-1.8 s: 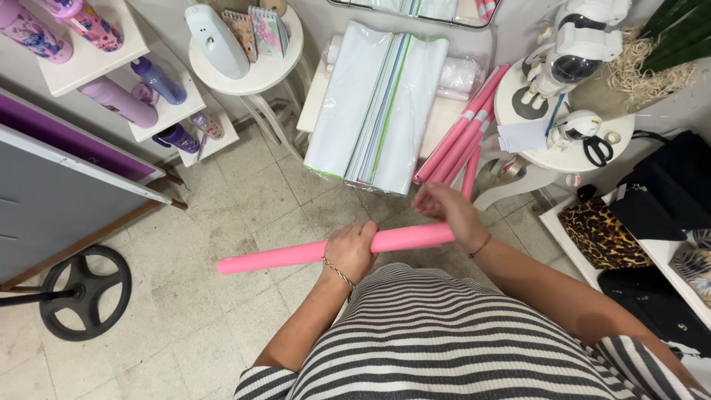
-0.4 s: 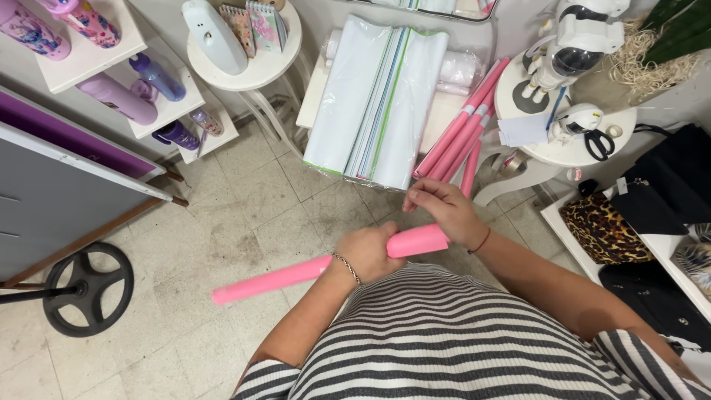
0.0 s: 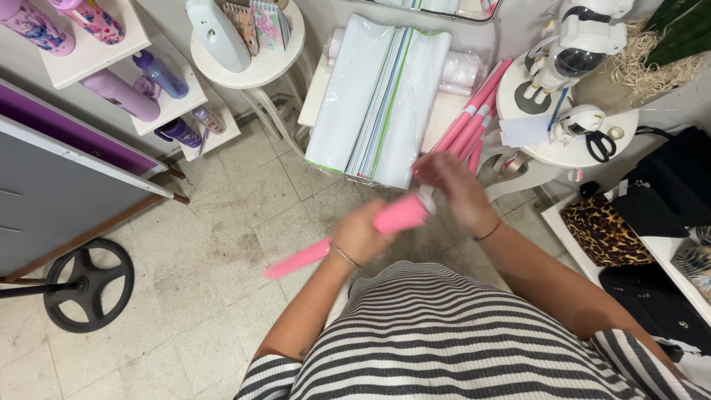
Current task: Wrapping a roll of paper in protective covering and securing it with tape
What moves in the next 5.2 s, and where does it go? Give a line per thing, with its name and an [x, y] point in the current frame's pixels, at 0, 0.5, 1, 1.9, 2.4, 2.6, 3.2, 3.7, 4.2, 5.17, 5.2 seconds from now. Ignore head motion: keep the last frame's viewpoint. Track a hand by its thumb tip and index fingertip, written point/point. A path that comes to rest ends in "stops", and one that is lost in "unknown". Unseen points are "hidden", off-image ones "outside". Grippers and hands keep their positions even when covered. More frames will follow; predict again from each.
pink paper roll with white backing: [358, 233] [302, 205] [306, 212] [352, 167] [377, 212] [376, 212] [381, 216] [362, 193] [292, 194] [334, 189] [335, 190]
left hand: [395, 233]/[388, 214] [192, 202]/[196, 205] [216, 199]/[217, 205] [378, 184]/[365, 172] [380, 243]/[373, 219] [378, 243]/[372, 222] [386, 248]/[382, 233] [385, 217]/[371, 197] [307, 182]/[308, 187] [364, 195]/[354, 194] [366, 199]/[355, 197]
right hand: [438, 157]/[415, 162] [477, 185]/[470, 180] [439, 209]/[461, 152] [386, 231]/[381, 192] [464, 139]/[454, 106] [451, 153]/[450, 118] [448, 157]/[460, 141] [489, 121]/[481, 92] [370, 258]/[372, 199] [401, 210]/[393, 205] [398, 206]/[389, 202]

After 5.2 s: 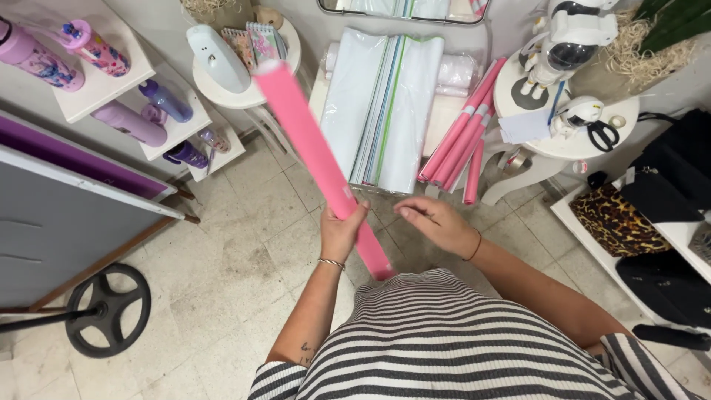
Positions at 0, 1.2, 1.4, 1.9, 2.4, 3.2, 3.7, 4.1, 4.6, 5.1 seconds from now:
pink paper roll with white backing: [340, 198] [339, 234] [341, 233] [368, 253] [402, 269] [408, 271] [406, 277] [438, 285] [449, 301] [438, 303]
left hand: [371, 204]/[360, 203] [360, 231]/[356, 226] [354, 228]/[355, 224] [342, 239]/[356, 251] [375, 287]/[379, 260] [369, 296]/[366, 280] [381, 305]/[364, 275] [391, 298]/[383, 281] [389, 329]/[394, 303] [386, 322]/[386, 306]
right hand: [403, 209]/[394, 206] [371, 269]/[380, 241] [379, 261]/[384, 249] [390, 276]/[380, 248] [432, 278]/[419, 260] [443, 284]/[446, 268] [455, 300]/[468, 273] [494, 311]/[488, 297] [506, 315]/[487, 314] [512, 322]/[502, 313]

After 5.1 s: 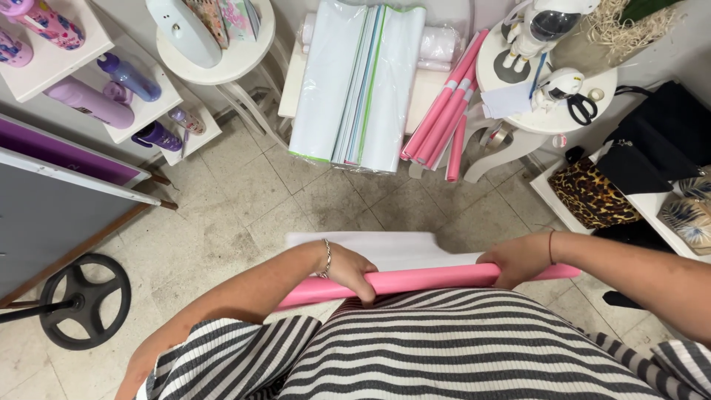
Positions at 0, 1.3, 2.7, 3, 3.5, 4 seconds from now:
pink paper roll with white backing: [422, 279] [421, 262] [424, 276] [423, 272] [433, 280] [425, 270]
left hand: [370, 300]/[371, 285] [375, 286]/[382, 261] [370, 301]/[381, 289] [348, 299]/[357, 279] [367, 303]/[378, 283] [381, 295]/[387, 269]
right hand: [494, 294]/[484, 285] [496, 280]/[483, 267] [485, 288]/[475, 271] [499, 286]/[495, 281] [512, 300]/[491, 292] [481, 283]/[477, 267]

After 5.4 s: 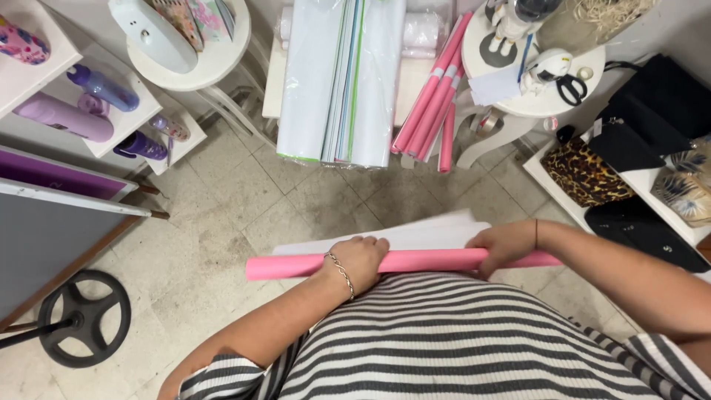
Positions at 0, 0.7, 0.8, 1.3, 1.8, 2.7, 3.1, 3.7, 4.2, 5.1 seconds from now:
pink paper roll with white backing: [405, 261] [407, 260] [414, 260] [429, 250] [444, 243] [382, 187] [358, 169] [360, 146] [374, 122] [400, 141]
left hand: [375, 274]/[379, 252] [376, 293]/[373, 275] [380, 294]/[377, 274] [398, 274]/[395, 257] [417, 258]/[415, 239] [367, 203]/[365, 188] [348, 183]/[347, 168] [360, 134]/[360, 134] [237, 91]/[234, 94] [376, 160]/[373, 150]
right hand: [483, 279]/[467, 271] [471, 262]/[460, 235] [474, 259]/[465, 234] [501, 250]/[489, 228] [529, 253]/[513, 241] [441, 196]/[434, 181] [408, 171]/[403, 152] [413, 170]/[404, 157] [443, 154]/[441, 133] [442, 122]/[440, 116]

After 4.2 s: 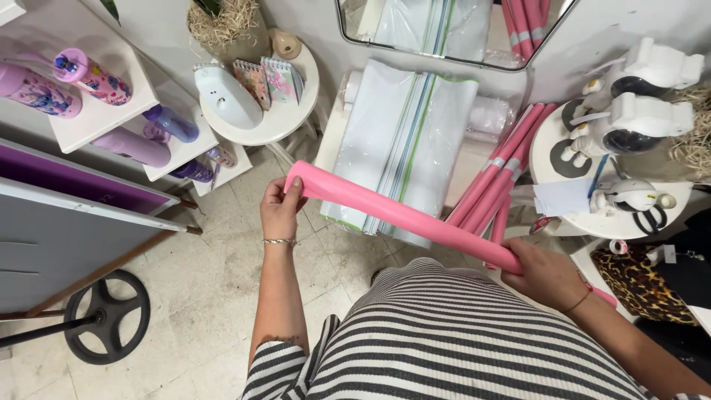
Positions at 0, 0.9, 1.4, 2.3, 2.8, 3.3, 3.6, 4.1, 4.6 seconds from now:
pink paper roll with white backing: [433, 230] [458, 255] [455, 270] [434, 273] stops
left hand: [299, 178]/[295, 177] [431, 279]/[427, 258] [415, 301]/[411, 276] [408, 292]/[407, 264] [409, 296]/[412, 266] [418, 297]/[411, 276] [420, 301]/[415, 274] [420, 296]/[412, 272] [416, 286]/[410, 261]
right hand: [502, 275]/[501, 248] [505, 241]/[504, 234] [515, 281]/[507, 257] [492, 286]/[479, 261] [482, 273]/[475, 250] [485, 270]/[479, 248] [492, 277]/[483, 256] [493, 282]/[487, 256] [497, 291]/[485, 268]

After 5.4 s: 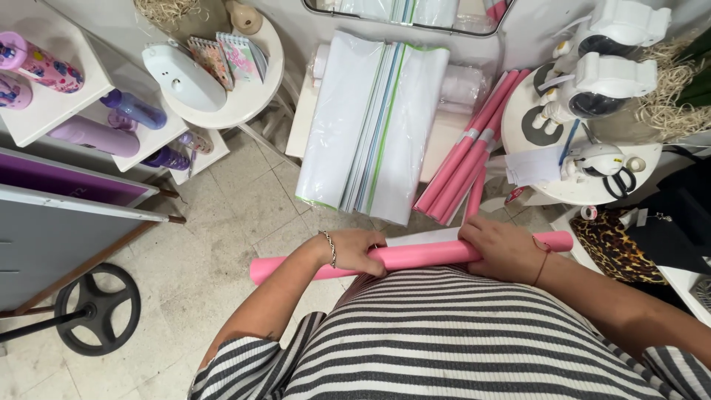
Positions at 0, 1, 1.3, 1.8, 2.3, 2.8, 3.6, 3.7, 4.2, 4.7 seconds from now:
pink paper roll with white backing: [413, 257] [426, 267] [436, 266] [433, 264] [440, 264] [433, 251] [435, 263] [441, 264] [432, 264] [427, 261]
left hand: [383, 274]/[385, 251] [385, 298]/[386, 262] [393, 299]/[394, 263] [382, 295]/[386, 265] [389, 256]/[392, 244] [389, 268]/[387, 248] [377, 287]/[384, 266] [389, 269]/[396, 244] [376, 282]/[380, 262] [385, 280]/[382, 263]
right hand: [474, 268]/[464, 242] [495, 283]/[479, 249] [502, 281]/[487, 242] [489, 282]/[481, 252] [495, 286]/[482, 288] [499, 273]/[494, 255] [498, 289]/[487, 275] [507, 297]/[490, 294] [496, 290]/[488, 279] [502, 279]/[488, 257]

